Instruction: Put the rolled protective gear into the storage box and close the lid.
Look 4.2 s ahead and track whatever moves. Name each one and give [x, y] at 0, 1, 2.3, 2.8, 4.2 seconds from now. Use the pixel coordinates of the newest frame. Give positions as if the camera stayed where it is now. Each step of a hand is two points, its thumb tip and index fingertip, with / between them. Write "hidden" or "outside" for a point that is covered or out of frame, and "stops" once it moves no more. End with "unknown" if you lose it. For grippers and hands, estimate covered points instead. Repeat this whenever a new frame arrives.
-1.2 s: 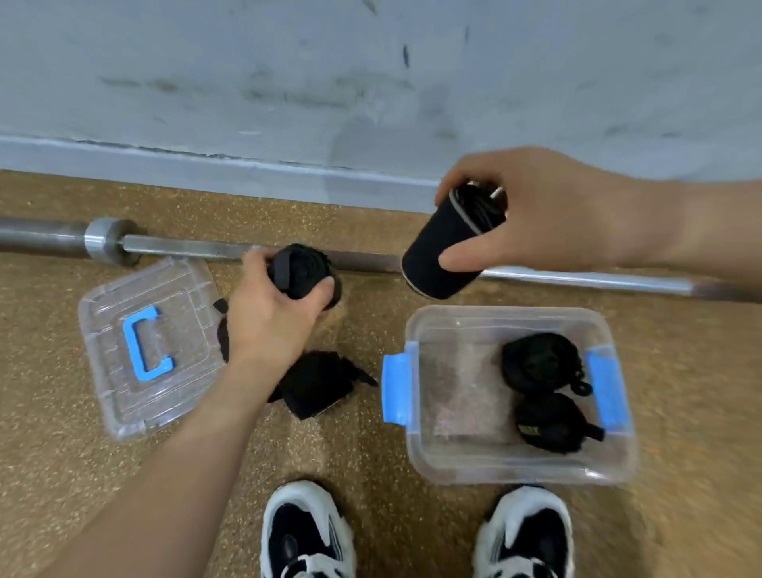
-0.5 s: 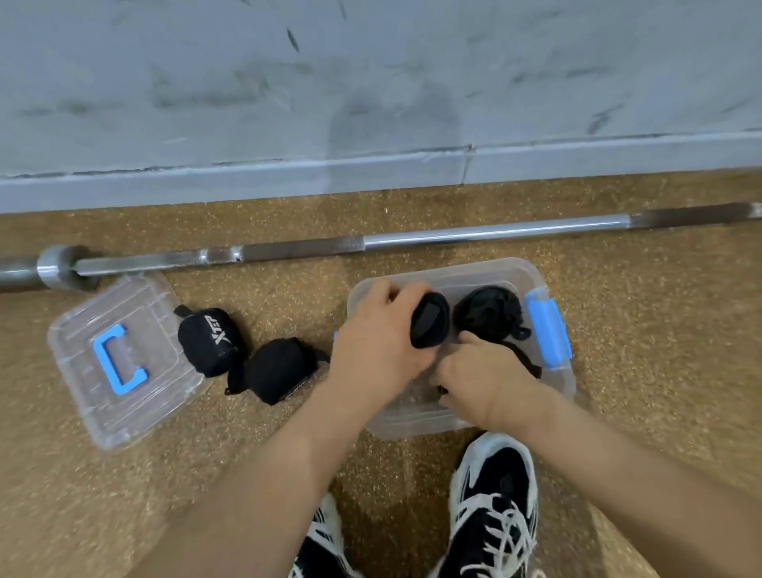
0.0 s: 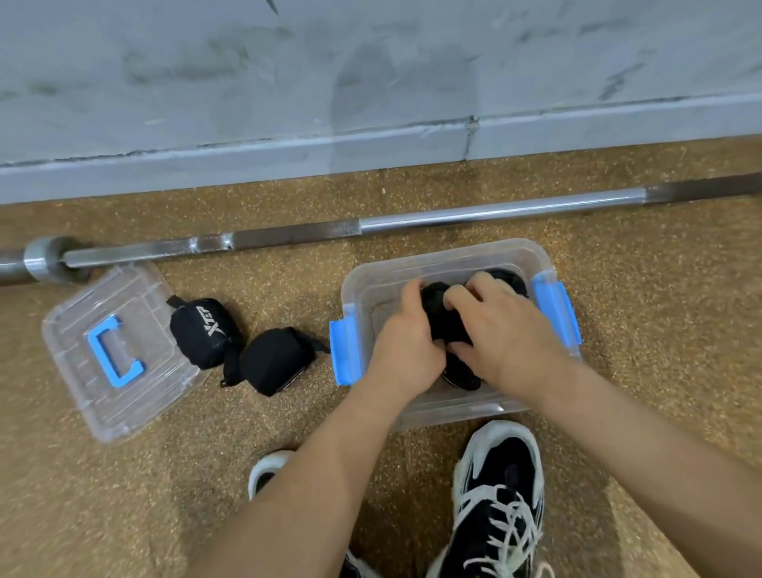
black rolled wrap with loop: [276, 360] [363, 280] [402, 372] stops
black rolled wrap with white XTEP logo: [205, 331] [205, 331] [277, 265] [405, 308] [389, 303]
left hand: [439, 334]/[422, 277] [352, 277]/[364, 254] [260, 267]/[263, 241] [408, 325]/[413, 277] [408, 355]/[413, 301]
right hand: [448, 340]/[449, 305] [394, 264]/[350, 270] [400, 319]/[379, 292] [390, 362]/[403, 324] [425, 354]/[422, 304]

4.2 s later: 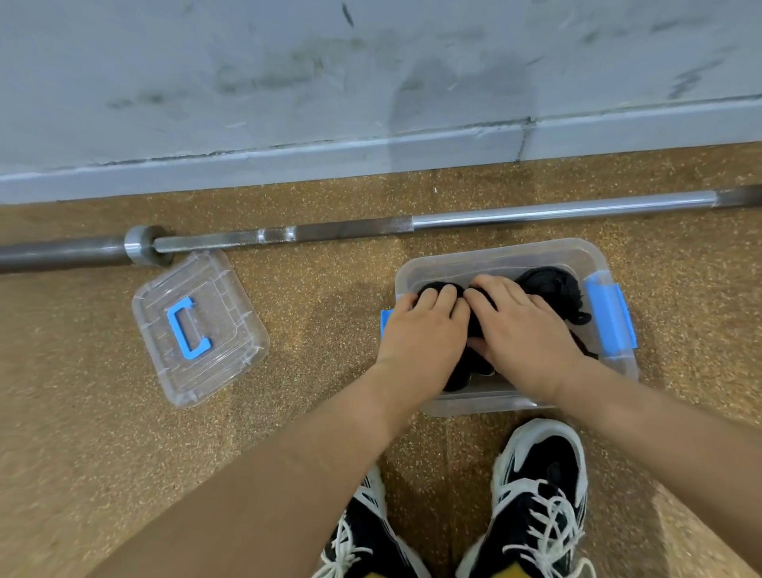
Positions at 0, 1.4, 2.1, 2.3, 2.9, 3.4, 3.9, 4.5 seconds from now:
black rolled wrap with white XTEP logo: [438, 298] hidden [437, 316] [437, 316] hidden hidden hidden hidden
clear lid with blue handle: [199, 327] [186, 355] [282, 232] [441, 237] [522, 325] [514, 331] [460, 340] [420, 331]
clear storage box with blue latches: [510, 328] [510, 328] [510, 328] [510, 328] [510, 328] [500, 341] [448, 347] [417, 338]
left hand: [455, 347]/[463, 296] [180, 391]/[158, 401] [144, 235]/[160, 258] [261, 193]/[267, 230] [425, 303]/[414, 307] [422, 336]/[414, 324] [368, 354]/[364, 338] [336, 346]/[327, 338]
right hand: [471, 348]/[470, 300] [241, 337]/[258, 312] [381, 89]/[387, 81] [589, 184]/[580, 168] [614, 281]/[606, 260] [591, 306]/[600, 303] [541, 338]/[537, 320] [504, 323]/[508, 331]

